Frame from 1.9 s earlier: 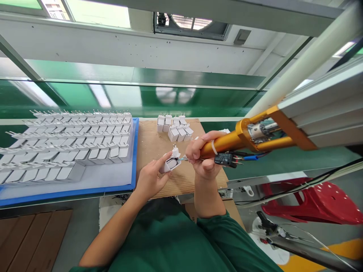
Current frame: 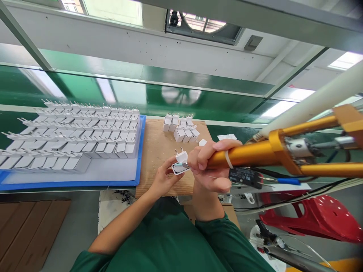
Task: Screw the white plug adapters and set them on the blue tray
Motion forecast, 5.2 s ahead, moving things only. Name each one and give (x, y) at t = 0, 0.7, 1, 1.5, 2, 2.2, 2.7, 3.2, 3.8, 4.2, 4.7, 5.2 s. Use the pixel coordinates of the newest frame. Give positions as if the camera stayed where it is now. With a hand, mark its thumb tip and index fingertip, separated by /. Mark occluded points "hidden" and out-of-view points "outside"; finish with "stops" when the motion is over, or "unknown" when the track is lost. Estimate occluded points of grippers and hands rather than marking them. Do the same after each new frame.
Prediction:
orange pneumatic dispensing tool: (280, 150) (282, 152) (281, 153) (283, 153) (282, 152) (278, 150) (249, 115) (211, 113) stops
white plug adapter: (181, 165) (181, 165) (181, 165) (181, 165) (181, 163) (172, 164) (159, 169) (146, 169) (134, 183) (131, 192) (129, 179) (141, 177)
white wiping cloth: (202, 143) (202, 143) (202, 143) (202, 143) (202, 143) (202, 143) (202, 143) (202, 143) (189, 163) (87, 213) (97, 176) (122, 170)
left hand: (185, 173)/(181, 158) (186, 173)/(183, 159) (186, 174)/(182, 158) (185, 174)/(182, 157) (182, 173)/(180, 158) (175, 172)/(170, 158) (162, 177)/(156, 162) (150, 181)/(143, 162) (138, 193)/(131, 175) (132, 200)/(126, 184) (130, 187)/(126, 172) (140, 183)/(138, 170)
right hand: (223, 190)/(218, 151) (224, 187)/(217, 152) (225, 186)/(218, 152) (222, 189)/(219, 152) (226, 193)/(220, 152) (233, 189)/(222, 152) (216, 130)/(223, 120) (212, 142)/(227, 131) (195, 165)/(197, 167) (136, 214)/(131, 216) (136, 198)/(124, 196) (150, 192)/(142, 192)

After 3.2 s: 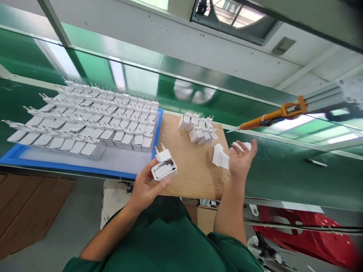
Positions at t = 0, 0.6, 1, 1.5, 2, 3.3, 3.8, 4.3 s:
white plug adapter: (164, 167) (150, 178) (148, 188) (149, 175) (161, 176) (161, 170) (159, 169) (159, 166)
white wiping cloth: (220, 156) (210, 168) (138, 220) (142, 181) (166, 178) (167, 170) (163, 163) (163, 152)
left hand: (168, 180)/(161, 159) (153, 190)/(146, 170) (148, 197)/(144, 180) (147, 183)/(148, 169) (157, 181)/(161, 169) (159, 178)/(159, 164) (158, 177)/(158, 165) (156, 172)/(157, 161)
right hand: (232, 148)/(251, 139) (211, 169)/(213, 172) (155, 214)/(152, 216) (154, 196)/(145, 193) (170, 193)/(163, 192) (169, 189)/(160, 187) (161, 188)/(153, 185) (169, 181)/(160, 177)

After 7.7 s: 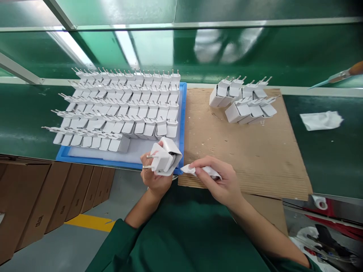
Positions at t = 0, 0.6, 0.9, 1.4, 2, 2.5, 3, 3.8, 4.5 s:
white plug adapter: (165, 157) (181, 155) (182, 154) (184, 154) (184, 164) (182, 169) (180, 168) (178, 171) (167, 168)
white wiping cloth: (201, 172) (208, 158) (207, 158) (206, 162) (207, 166) (206, 168) (202, 167) (205, 163) (208, 160)
left hand: (176, 160)/(160, 149) (185, 168)/(173, 150) (185, 166)/(176, 151) (187, 165)/(179, 154) (179, 167)/(186, 152) (172, 163)/(184, 152) (171, 163)/(185, 150) (168, 165)/(184, 156) (157, 165)/(159, 151)
right hand: (196, 168)/(191, 171) (206, 158)/(199, 150) (197, 156)/(190, 146) (198, 158)/(188, 149) (194, 151)/(191, 138) (195, 163)/(190, 154) (194, 166)/(195, 157) (193, 172)/(192, 165) (180, 195)/(183, 141)

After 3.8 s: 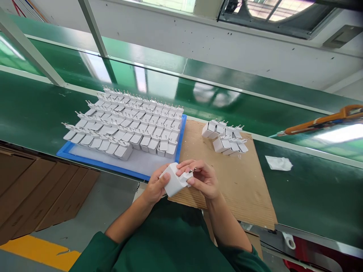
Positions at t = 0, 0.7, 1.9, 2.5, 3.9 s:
white plug adapter: (175, 179) (167, 175) (165, 183) (159, 183) (144, 170)
left hand: (168, 173)/(179, 170) (159, 171)/(161, 162) (157, 177)/(163, 167) (151, 182)/(154, 171) (140, 174)/(138, 168)
right hand: (187, 180)/(188, 175) (174, 199)/(184, 155) (161, 208)/(170, 182) (162, 204)/(166, 177) (158, 183)/(159, 162)

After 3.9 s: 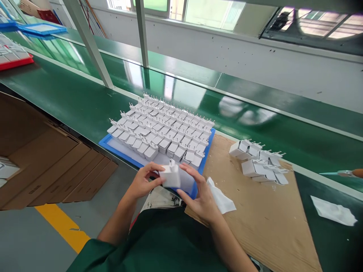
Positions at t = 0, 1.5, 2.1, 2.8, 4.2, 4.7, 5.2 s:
orange pneumatic dispensing tool: (358, 173) outside hidden hidden hidden hidden hidden
white plug adapter: (171, 175) (162, 157) stops
white plug adapter: (251, 168) (251, 168) (250, 177) (245, 193) (254, 201) (253, 200) (252, 199)
left hand: (164, 177)/(163, 171) (237, 189)/(238, 175) (245, 189)/(248, 175) (241, 189)/(243, 188) (251, 208)/(258, 191) (251, 208)/(256, 190) (249, 208)/(253, 189)
right hand: (180, 192)/(187, 172) outside outside outside outside outside outside

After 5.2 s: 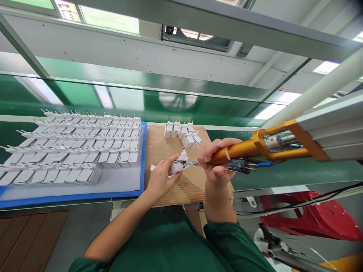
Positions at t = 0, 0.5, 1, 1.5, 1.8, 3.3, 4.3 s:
orange pneumatic dispensing tool: (260, 145) (264, 149) (264, 148) (264, 149) (265, 149) (262, 145) (253, 131)
white plug adapter: (179, 164) (179, 165) (180, 165) (180, 165) (180, 165) (169, 167) (174, 163)
left hand: (180, 171)/(179, 157) (184, 174)/(177, 159) (186, 174)/(179, 158) (185, 174)/(179, 159) (186, 174)/(179, 159) (173, 172)/(168, 159) (176, 165)/(179, 159)
right hand: (216, 171)/(220, 148) (210, 183)/(214, 152) (209, 177)/(212, 152) (208, 178)/(211, 153) (208, 178)/(213, 152) (219, 170)/(221, 147) (225, 142)/(228, 133)

